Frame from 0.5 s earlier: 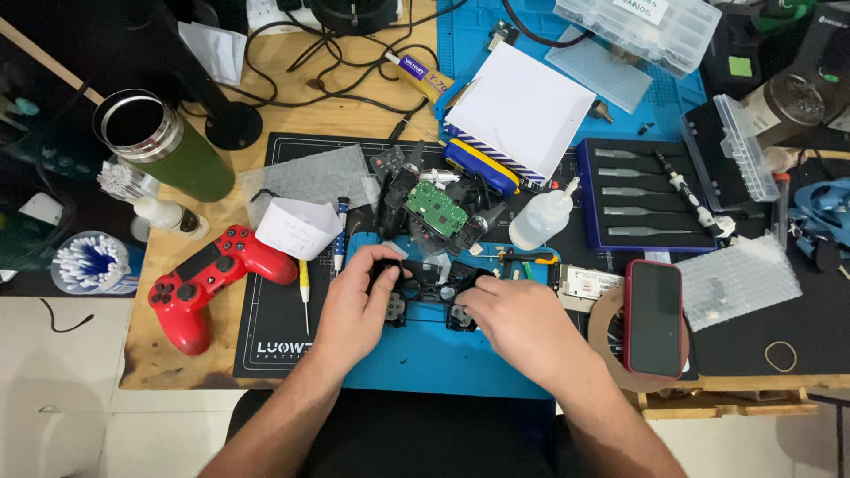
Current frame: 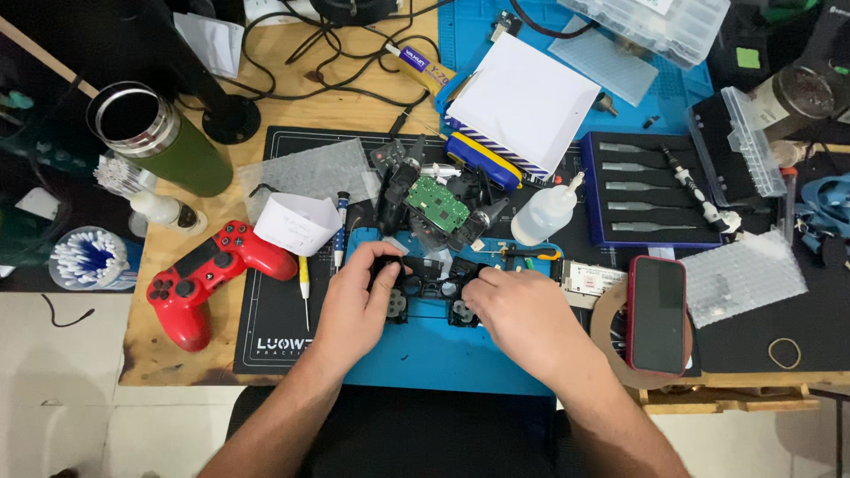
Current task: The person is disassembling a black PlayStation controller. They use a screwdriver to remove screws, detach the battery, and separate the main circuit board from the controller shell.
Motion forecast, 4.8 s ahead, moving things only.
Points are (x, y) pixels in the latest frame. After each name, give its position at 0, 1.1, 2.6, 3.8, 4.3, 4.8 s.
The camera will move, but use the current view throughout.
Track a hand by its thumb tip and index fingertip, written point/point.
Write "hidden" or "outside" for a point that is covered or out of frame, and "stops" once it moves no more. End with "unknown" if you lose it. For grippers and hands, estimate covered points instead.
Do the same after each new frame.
black controller front shell: (429, 281) (429, 277) (449, 272) (433, 296) (430, 292) (421, 288)
grey rubber button pad: (464, 312) (499, 289) hidden hidden hidden hidden
left hand: (390, 261)/(400, 253) (380, 262)/(387, 252) (386, 266)/(394, 254) (407, 275)/(450, 264) (384, 265)/(450, 266) (370, 265)/(446, 271)
right hand: (470, 296)/(472, 300) (514, 295)/(515, 301) (523, 256)/(476, 250) (390, 352)/(418, 263) (394, 348)/(441, 284) (389, 337)/(442, 305)

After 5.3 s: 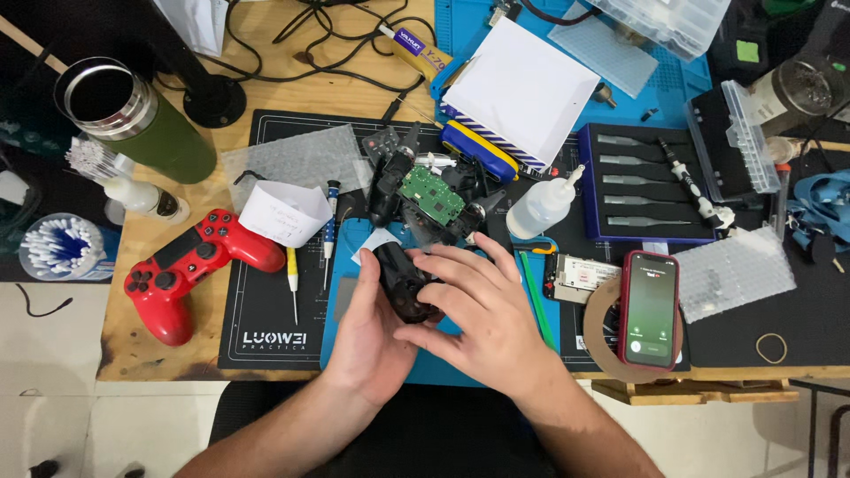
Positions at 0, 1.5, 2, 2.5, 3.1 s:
left hand: (363, 254)/(424, 254) (359, 255)/(413, 256) (356, 252)/(413, 255) (355, 256)/(416, 252) (325, 265)/(331, 239)
right hand: (394, 334)/(420, 300) (389, 329)/(407, 300) (394, 326)/(405, 290) (392, 328)/(396, 288) (387, 331)/(386, 288)

